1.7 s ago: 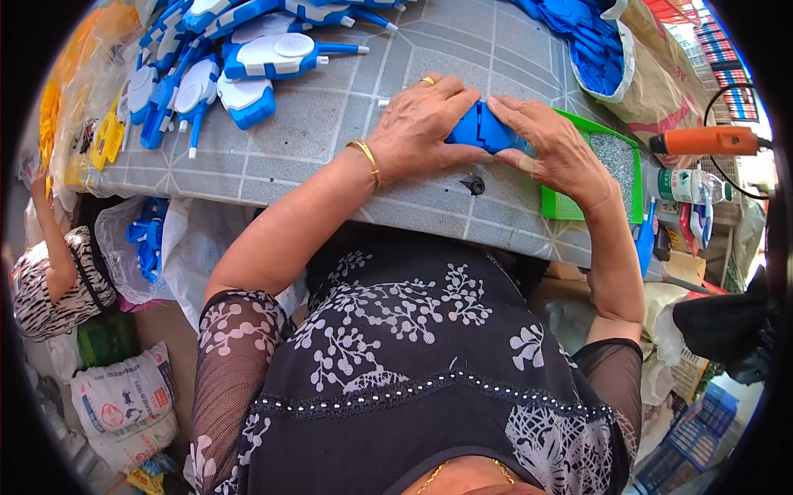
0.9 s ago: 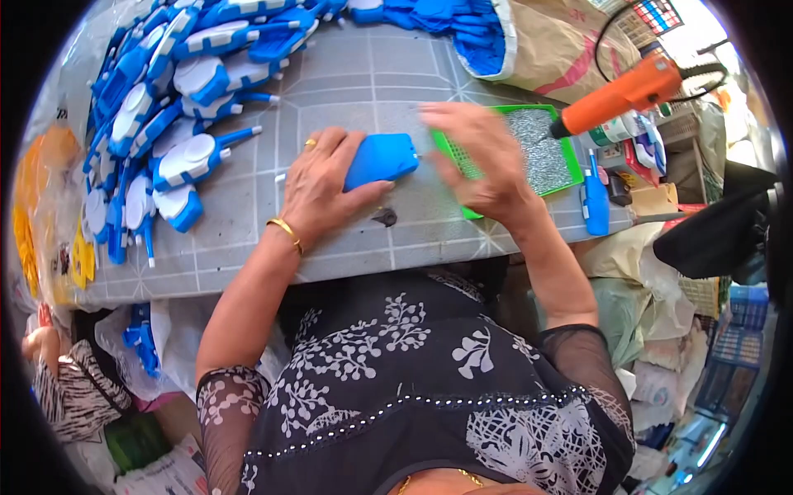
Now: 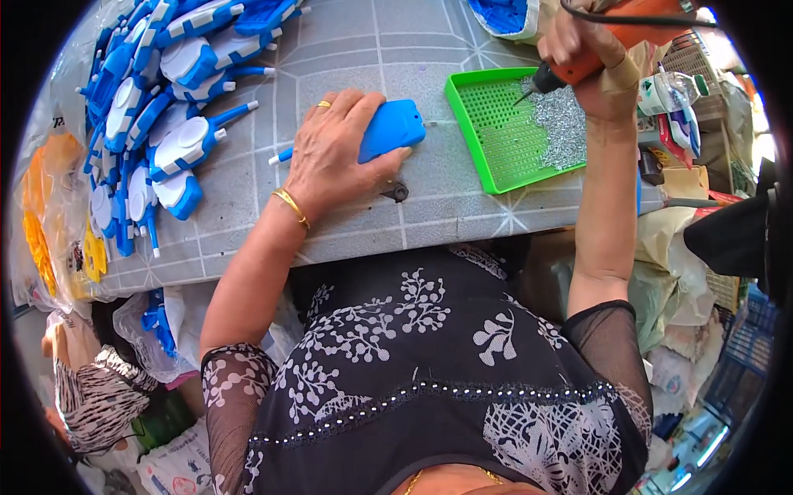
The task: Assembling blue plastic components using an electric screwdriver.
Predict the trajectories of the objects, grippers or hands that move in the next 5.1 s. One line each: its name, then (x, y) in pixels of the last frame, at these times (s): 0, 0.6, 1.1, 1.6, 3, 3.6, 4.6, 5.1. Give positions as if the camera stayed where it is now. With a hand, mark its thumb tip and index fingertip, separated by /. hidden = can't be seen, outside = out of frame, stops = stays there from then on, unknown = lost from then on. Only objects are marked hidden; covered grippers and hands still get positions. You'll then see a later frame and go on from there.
orange electric screwdriver: (613, 37) (601, 69) (594, 69) (564, 36) (529, 31) outside stops
blue and white toy walkie-talkie: (365, 134) (364, 136) (365, 137) (367, 135) (364, 133) (243, 305) hidden hidden
blue and white toy walkie-talkie: (182, 145) (182, 145) (182, 145) (182, 145) (182, 145) (182, 145) (329, 116) (376, 121)
left hand: (397, 154)/(383, 103) (390, 154)/(377, 105) (397, 156)/(380, 107) (400, 150)/(382, 106) (395, 151)/(380, 105) (249, 308)/(217, 305) (342, 160)/(308, 83) (348, 160)/(299, 96)
right hand: (601, 24)/(571, 15) (555, 55)/(558, 63) (556, 57)/(559, 66) outside/(538, 13) (485, 43)/(462, 27) (341, 85)/(356, 81) (336, 160)/(312, 72) (382, 142)/(371, 95)

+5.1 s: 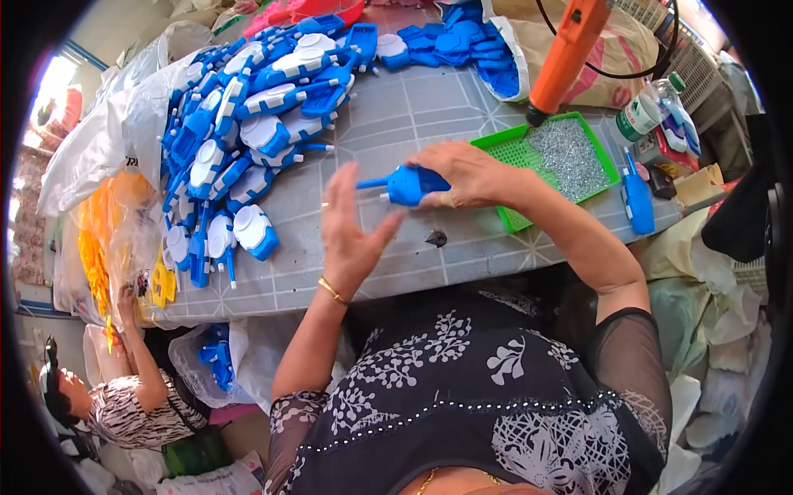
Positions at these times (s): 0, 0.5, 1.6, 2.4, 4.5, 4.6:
orange electric screwdriver: (570, 52) (570, 52) (570, 52) (570, 52) (573, 95) (571, 97)
blue plastic battery cover: hidden hidden (444, 144) (443, 175) (439, 186) (439, 186)
left hand: (399, 215)/(358, 167) (421, 207)/(400, 175) (437, 201)/(411, 155) (436, 208)/(415, 162) (445, 210)/(426, 170) (445, 210)/(426, 170)
right hand: (424, 201)/(413, 164) (494, 82)/(490, 76) (443, 172)/(440, 121) (463, 194)/(427, 165) (519, 107)/(523, 98) (517, 109)/(521, 100)

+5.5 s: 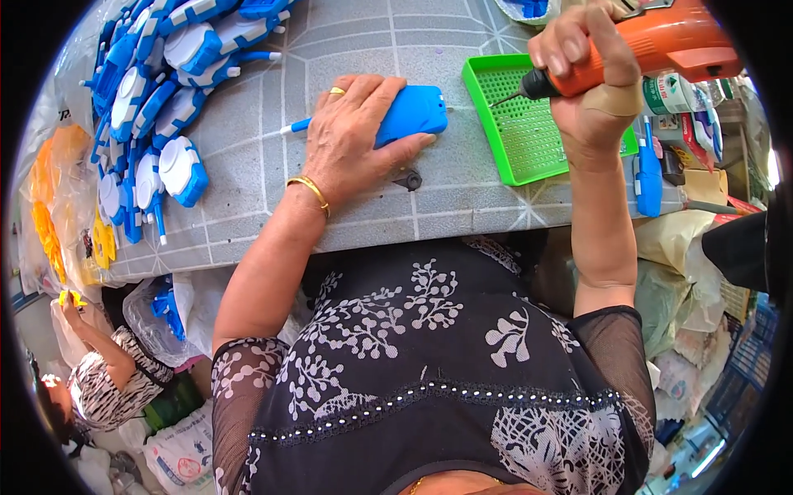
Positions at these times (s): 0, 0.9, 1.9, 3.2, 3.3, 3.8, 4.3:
orange electric screwdriver: (638, 49) (564, 20) (558, 26) hidden hidden hidden hidden
blue and white toy walkie-talkie: (387, 116) hidden (389, 117) (231, 298) (255, 295) hidden hidden
blue plastic battery cover: (420, 109) hidden (420, 111) (227, 290) hidden hidden hidden
blue and white toy walkie-talkie: hidden hidden hidden (198, 74) (198, 74) (253, 83) (393, 99)
right hand: (599, 12)/(586, 29) outside (490, 3)/(506, 13) (421, 46)/(444, 52) (318, 58)/(340, 53) (320, 12)/(340, 8) (394, 108)/(385, 48)

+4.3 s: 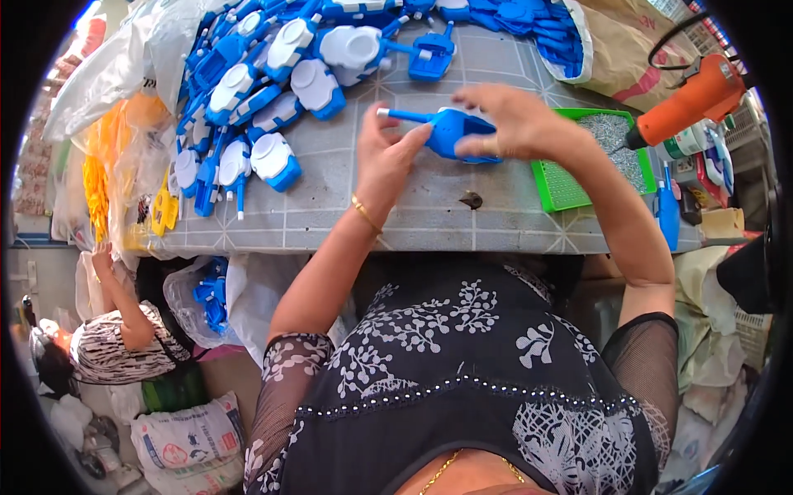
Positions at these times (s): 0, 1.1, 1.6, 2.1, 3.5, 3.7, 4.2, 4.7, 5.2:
blue and white toy walkie-talkie: (461, 135) (454, 147) (451, 148) (447, 148) (437, 149) (437, 150) (435, 150) (435, 151) (447, 148)
blue plastic battery cover: hidden hidden hidden (489, 127) (484, 146) stops
left hand: (424, 127)/(391, 107) (470, 177)/(449, 126) (470, 178)/(450, 128) (472, 177)/(449, 129) (472, 179)/(450, 128) (472, 180)/(449, 128) (470, 181)/(449, 127) (471, 182)/(450, 128) (473, 181)/(458, 128)
right hand: (459, 144)/(453, 97) (550, 53)/(547, 54) (539, 52)/(547, 45) (495, 134)/(479, 106) (495, 170)/(475, 130) (497, 171)/(475, 133) stops

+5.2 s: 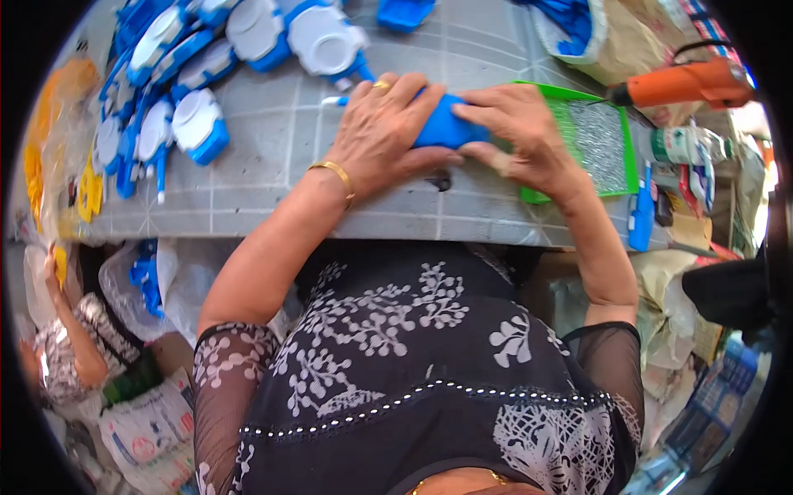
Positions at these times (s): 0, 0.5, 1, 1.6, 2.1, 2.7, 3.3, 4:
orange electric screwdriver: (682, 85) (682, 85) (701, 112) (661, 94) (662, 100) (657, 95) (626, 88) (616, 82)
right hand: (473, 146)/(459, 107) (703, 168)/(720, 166) (672, 76)/(678, 81) (616, 69)/(620, 69) (619, 74)/(624, 75) (650, 87)/(628, 67) (588, 63)/(588, 58) (550, 68)/(548, 69)

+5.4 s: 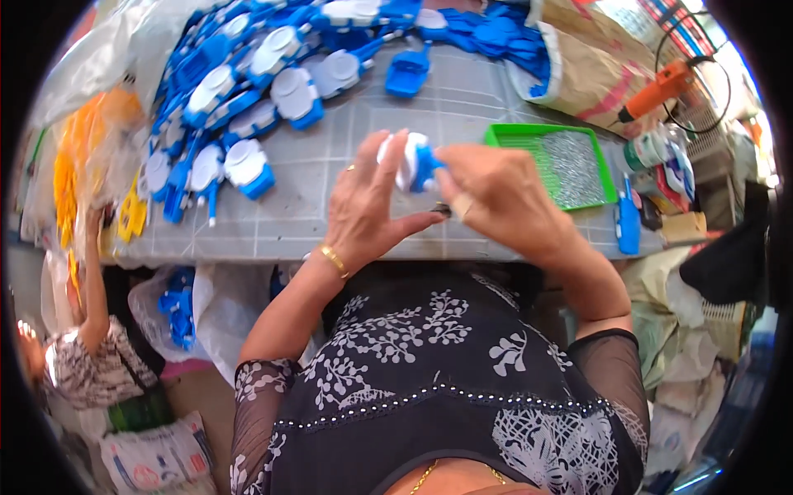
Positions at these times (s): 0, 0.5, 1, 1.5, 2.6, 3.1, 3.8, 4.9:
blue and white toy walkie-talkie: (413, 162) (419, 158) (438, 163) (437, 161) (448, 153) (437, 160) stops
blue plastic battery cover: hidden hidden hidden hidden (492, 77) (414, 154) (459, 150) (459, 153)
left hand: (428, 210)/(399, 137) (389, 156)/(378, 149) (434, 196)/(414, 142) (434, 196)/(420, 145) (444, 182)/(435, 134) (404, 160)/(397, 142) (433, 192)/(418, 139) (438, 182)/(436, 136)
right hand: (446, 176)/(440, 157) (441, 184)/(431, 142) (469, 46)/(467, 32) (425, 22)/(421, 9) (493, 61)/(486, 60) (438, 152)/(418, 143) (476, 171)/(467, 137) (481, 173)/(459, 146)

